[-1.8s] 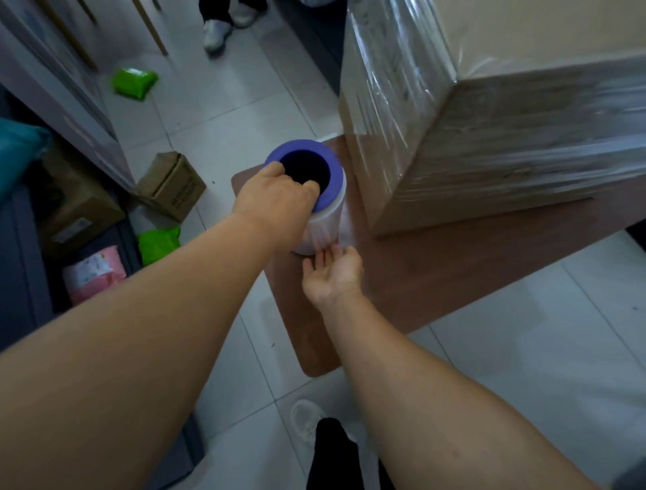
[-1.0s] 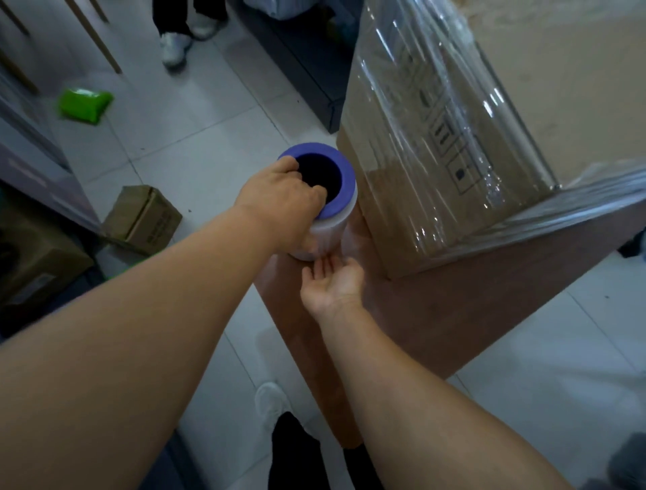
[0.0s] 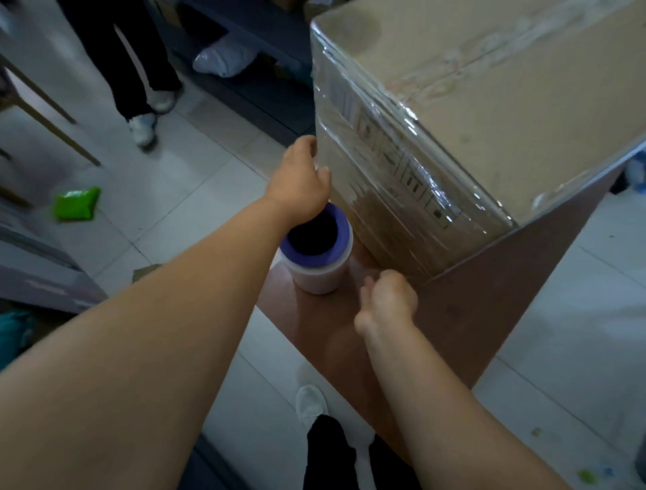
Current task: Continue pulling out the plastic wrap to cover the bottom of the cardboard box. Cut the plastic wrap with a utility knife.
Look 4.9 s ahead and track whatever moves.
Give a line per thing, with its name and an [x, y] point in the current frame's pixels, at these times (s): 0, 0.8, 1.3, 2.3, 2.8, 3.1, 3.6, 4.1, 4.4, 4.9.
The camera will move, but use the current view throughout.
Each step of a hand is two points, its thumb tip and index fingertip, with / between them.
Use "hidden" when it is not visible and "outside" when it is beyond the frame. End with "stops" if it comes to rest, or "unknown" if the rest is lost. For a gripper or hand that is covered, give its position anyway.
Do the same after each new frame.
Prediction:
plastic wrap roll with purple core: [317, 251] [317, 251] [317, 251] [325, 247] [297, 222] [300, 200] [301, 187] [321, 167] [320, 152] [335, 133]
left hand: [328, 164]/[315, 136] [335, 124]/[322, 78] [342, 156]/[325, 101] [307, 261]/[315, 254] [272, 229]/[270, 226] [280, 201]/[281, 195] [285, 185]/[285, 179] [301, 164]/[304, 153] [294, 140]/[303, 136] [311, 112]/[328, 112]
right hand: [380, 279]/[377, 270] [446, 274]/[473, 247] [439, 306]/[483, 285] [299, 307]/[325, 281] [285, 280]/[293, 254] [276, 260]/[290, 236] [270, 238]/[292, 218] [279, 210]/[307, 189] [275, 189]/[303, 174] [285, 160]/[302, 147]

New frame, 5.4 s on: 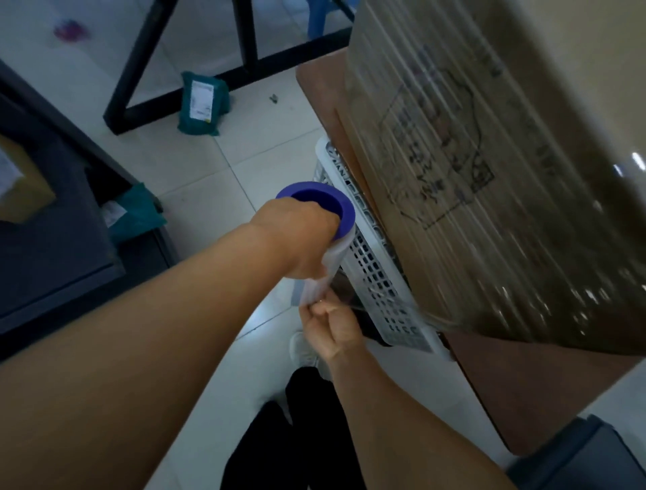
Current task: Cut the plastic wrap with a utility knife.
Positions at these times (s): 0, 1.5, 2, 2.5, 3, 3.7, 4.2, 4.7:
plastic wrap roll with purple core: [321, 242] [278, 80] [276, 39] outside [345, 10] [353, 19] [349, 24] [351, 4]
left hand: [328, 262]/[325, 230] [280, 77]/[294, 50] [276, 37]/[294, 16] [321, 1]/outside outside outside/[355, 5] outside/[342, 2] outside
right hand: [308, 318]/[310, 276] [252, 154]/[269, 125] [249, 101]/[266, 89] [274, 63]/[284, 53] [280, 61]/[298, 55] [287, 50]/[306, 44] [291, 34]/[312, 49] [308, 42]/[320, 40]

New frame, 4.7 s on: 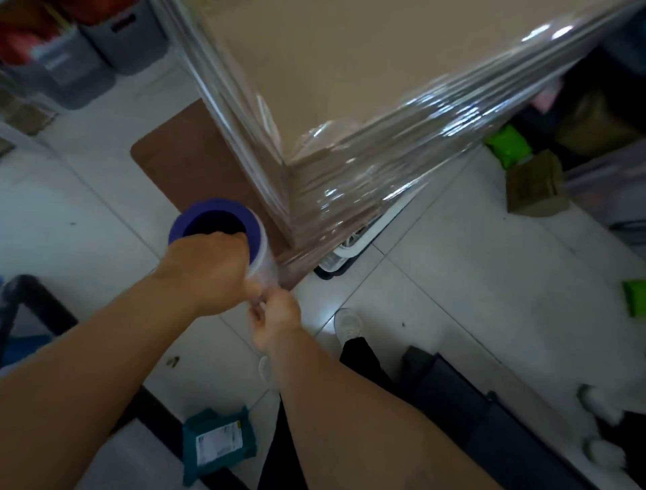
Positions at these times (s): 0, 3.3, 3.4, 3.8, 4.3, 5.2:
plastic wrap roll with purple core: [230, 248] [179, 141] [179, 140] [170, 156] stops
left hand: [262, 279]/[240, 262] [147, 164]/[160, 122] [132, 154]/[143, 107] outside outside outside

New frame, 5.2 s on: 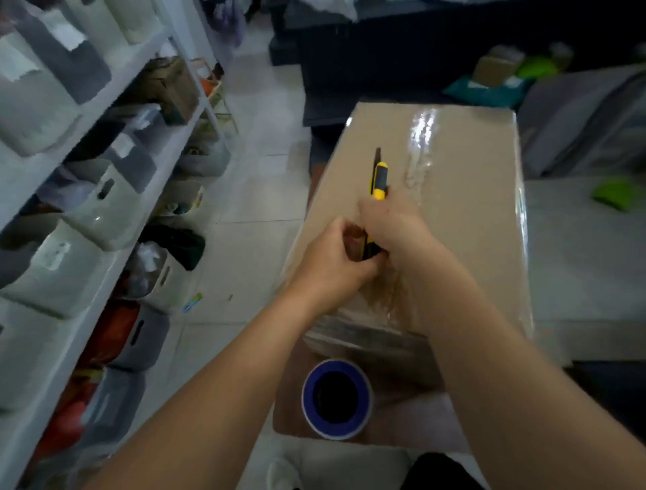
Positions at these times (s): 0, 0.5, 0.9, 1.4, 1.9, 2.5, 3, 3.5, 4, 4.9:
plastic wrap roll with purple core: [337, 398] [337, 398] [335, 397] [331, 382] stops
yellow and black utility knife: [376, 202] [468, 317] [478, 414] [413, 446] [400, 409] [420, 441] [414, 436] [412, 447] [413, 459] [415, 466]
left hand: [392, 255]/[369, 233] [433, 400]/[425, 360] [403, 418]/[404, 378] [403, 400]/[379, 406] [400, 397]/[381, 408] [398, 397]/[379, 409] [400, 401]/[380, 412] [402, 407]/[384, 411] [388, 414]/[383, 416] [397, 417]/[366, 425]
right hand: [368, 200]/[364, 206] [462, 297]/[459, 290] [475, 394]/[469, 386] [411, 450]/[418, 450] [399, 418]/[405, 414] [419, 446]/[424, 448] [410, 436]/[417, 441] [408, 445]/[414, 449] [410, 458]/[416, 458] [406, 458]/[410, 458]

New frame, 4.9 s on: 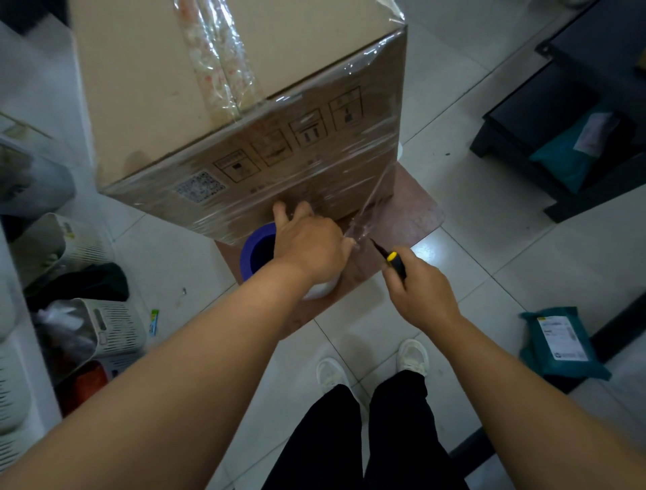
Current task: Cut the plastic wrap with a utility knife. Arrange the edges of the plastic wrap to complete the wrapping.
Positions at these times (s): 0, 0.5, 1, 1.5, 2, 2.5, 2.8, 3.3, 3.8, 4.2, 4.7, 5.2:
yellow and black utility knife: [396, 263] [408, 255] [403, 268] [392, 256] [383, 249] [405, 245] [386, 238] [361, 278] stops
left hand: [353, 233]/[330, 261] [348, 235]/[337, 251] [361, 245]/[353, 236] [345, 239]/[342, 242] [341, 242]/[342, 244] [341, 249]/[342, 244] [342, 254]/[344, 240] [348, 250]/[346, 243] [341, 244]/[343, 239] [337, 249]/[340, 237] [357, 261]/[353, 244] [342, 266]/[342, 258]
right hand: [384, 262]/[389, 260] [403, 254]/[409, 253] [395, 271]/[400, 268] [380, 260]/[389, 262] [383, 258]/[386, 251] [399, 253]/[410, 247] [373, 237]/[396, 217] [380, 192]/[360, 212] [368, 201]/[343, 213] [375, 206]/[364, 210] [384, 210]/[376, 216] [386, 207]/[384, 207]

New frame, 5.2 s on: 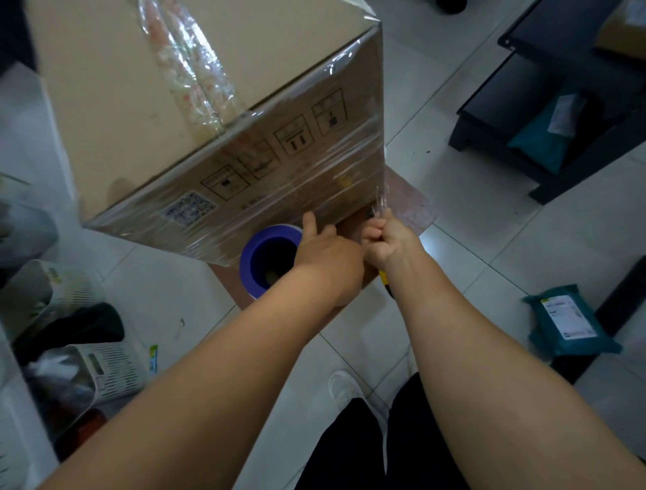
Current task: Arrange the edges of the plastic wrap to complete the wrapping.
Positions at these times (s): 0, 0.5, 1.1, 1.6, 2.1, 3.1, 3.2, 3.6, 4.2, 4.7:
plastic wrap roll with purple core: [276, 262] [276, 262] [276, 262] [276, 262] [276, 262] [278, 272] [268, 274] [263, 277] [260, 282] [261, 289]
left hand: [345, 273]/[343, 265] [370, 243]/[358, 217] [360, 231]/[357, 224] [344, 234]/[347, 217] [331, 234]/[327, 241] [324, 292]/[289, 222] [317, 291]/[276, 227] [312, 284]/[265, 231] [315, 274]/[260, 220] [285, 265]/[231, 226]
right hand: [380, 208]/[378, 208] [382, 214]/[374, 222] [356, 219]/[338, 232] [365, 191]/[362, 189] [338, 212]/[324, 215] [318, 223]/[306, 221] [345, 225]/[334, 220] [320, 250]/[312, 242] [349, 212]/[348, 210] [321, 215]/[307, 211]

